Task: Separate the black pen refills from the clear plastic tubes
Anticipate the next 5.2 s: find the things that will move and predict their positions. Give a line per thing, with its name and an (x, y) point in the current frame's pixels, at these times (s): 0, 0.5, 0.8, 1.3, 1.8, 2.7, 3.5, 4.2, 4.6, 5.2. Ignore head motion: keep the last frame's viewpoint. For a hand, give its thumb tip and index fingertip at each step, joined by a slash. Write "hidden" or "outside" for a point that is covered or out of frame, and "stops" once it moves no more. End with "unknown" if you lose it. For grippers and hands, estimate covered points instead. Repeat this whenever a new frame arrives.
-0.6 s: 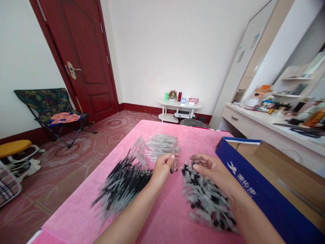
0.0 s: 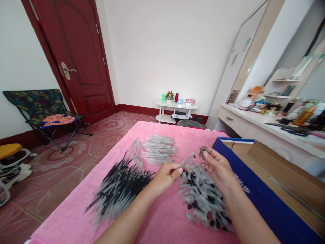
clear pen barrel: (185, 163) (187, 165) (187, 165) (187, 166) (178, 157) (178, 157) (182, 162) (187, 164) stops
clear pen cap: hidden hidden hidden hidden hidden (205, 164) (201, 153) (200, 157) (196, 159) (195, 159)
left hand: (184, 170)/(188, 171) (185, 172)/(190, 174) (185, 173)/(190, 175) (185, 172)/(189, 175) (178, 163)/(181, 168) (178, 163)/(181, 167) (181, 166)/(185, 171) (183, 169)/(188, 175) stops
right hand: (204, 154)/(201, 148) (202, 154)/(201, 148) (203, 153)/(201, 148) (204, 152)/(203, 148) (195, 156)/(196, 152) (203, 167)/(205, 168) (201, 155)/(199, 153) (201, 156)/(198, 156) (196, 158)/(197, 162) (193, 158)/(193, 161)

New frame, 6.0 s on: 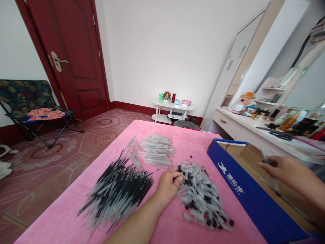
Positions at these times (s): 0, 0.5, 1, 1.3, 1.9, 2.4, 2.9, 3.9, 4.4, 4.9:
right hand: (259, 161)/(269, 165) (209, 172)/(208, 170) (202, 168)/(200, 164) (209, 179)/(204, 171) (221, 191)/(214, 182) (177, 168)/(177, 165) outside/(43, 212) (167, 162)/(165, 160) (144, 203)/(142, 199) (151, 197)/(148, 200)

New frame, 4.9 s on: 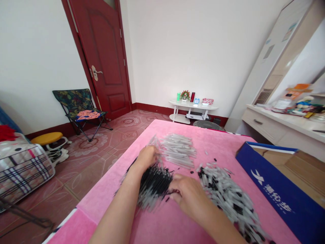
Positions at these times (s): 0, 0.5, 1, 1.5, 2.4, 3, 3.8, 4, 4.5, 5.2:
clear pen barrel: hidden (188, 157) (191, 160) (189, 162) (190, 183) (182, 178) (183, 175) stops
black pen refill: (169, 192) (234, 146) (211, 151) hidden hidden hidden hidden hidden hidden hidden
small black end plug: hidden hidden hidden hidden hidden (193, 172) (199, 160) (198, 161) (196, 162) (195, 164)
right hand: (174, 193)/(171, 195) (224, 150)/(224, 146) (212, 153)/(210, 148) (204, 162)/(201, 162) (202, 178)/(202, 177) (198, 174)/(193, 173) (202, 160)/(199, 158) (200, 161)/(197, 158) (198, 162)/(195, 159) (198, 163)/(195, 163)

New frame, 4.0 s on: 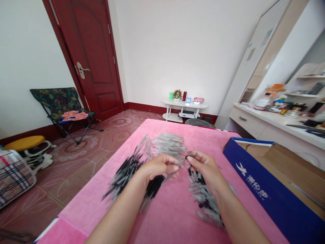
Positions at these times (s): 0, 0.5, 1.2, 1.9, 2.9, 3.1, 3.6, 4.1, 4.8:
clear pen barrel: (172, 172) (172, 173) (172, 172) (175, 170) (177, 168) (177, 168) (178, 166) (175, 159) (165, 148)
small black end plug: (186, 157) (185, 159) (184, 161) (184, 162) hidden hidden hidden (182, 155) (153, 146)
clear pen cap: hidden hidden hidden hidden hidden hidden hidden (190, 182) (190, 156)
left hand: (181, 169)/(183, 169) (180, 169)/(183, 170) (182, 169)/(184, 169) (184, 169)/(185, 171) (183, 170)/(185, 171) (182, 172)/(186, 170) (181, 169)/(186, 165) (177, 162)/(180, 157) (164, 146)/(162, 146)
right hand: (188, 157)/(186, 155) (187, 159)/(184, 156) (187, 160)/(184, 160) (187, 160)/(188, 166) (187, 161)/(190, 169) (187, 160)/(193, 171) (188, 158)/(193, 170) (196, 191)/(191, 189) (194, 155)/(193, 153)

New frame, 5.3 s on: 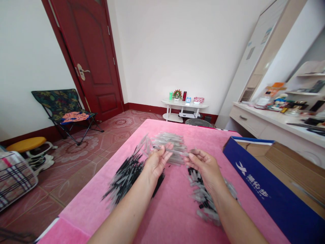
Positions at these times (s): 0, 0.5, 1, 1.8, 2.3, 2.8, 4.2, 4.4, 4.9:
clear pen barrel: (167, 150) (168, 151) (168, 151) (172, 151) (239, 136) hidden hidden hidden hidden
clear pen barrel: hidden hidden hidden hidden hidden hidden (152, 143) (155, 139) (163, 147)
left hand: (166, 147)/(165, 146) (168, 147)/(163, 148) (169, 147)/(164, 148) (172, 147)/(168, 146) (184, 160)/(185, 160) (185, 165)/(187, 164) (157, 145)/(159, 140) (161, 139)/(161, 133) (170, 149)/(171, 144)
right hand: (190, 154)/(190, 153) (187, 156)/(188, 155) (188, 158)/(189, 159) (188, 157)/(188, 158) (248, 153)/(249, 153) (259, 169)/(263, 170) (150, 192)/(143, 184) (147, 192)/(145, 193) (197, 150)/(196, 146)

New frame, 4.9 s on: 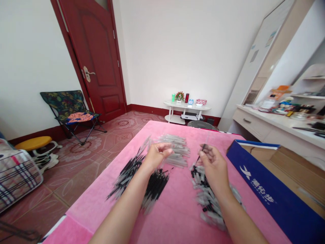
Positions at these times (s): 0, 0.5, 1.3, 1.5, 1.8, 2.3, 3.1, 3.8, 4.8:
clear pen barrel: (167, 148) (184, 160) (178, 157) (177, 157) (178, 159) (178, 159) (181, 155) (185, 160) (186, 162)
small black end plug: hidden hidden hidden hidden (185, 174) (189, 168) (196, 155) (195, 160) (194, 161)
left hand: (174, 151)/(174, 146) (191, 166)/(193, 160) (179, 149)/(180, 144) (179, 149)/(180, 144) (181, 150)/(182, 145) (183, 151)/(183, 146) (186, 158)/(188, 152) (188, 164)/(195, 158) (187, 165)/(193, 159)
right hand: (201, 153)/(200, 148) (204, 151)/(204, 149) (198, 168)/(196, 169) (196, 172)/(196, 172) (195, 171)/(195, 173) (188, 173)/(182, 169) (197, 158)/(193, 154) (199, 161)/(195, 160) (194, 162)/(194, 163)

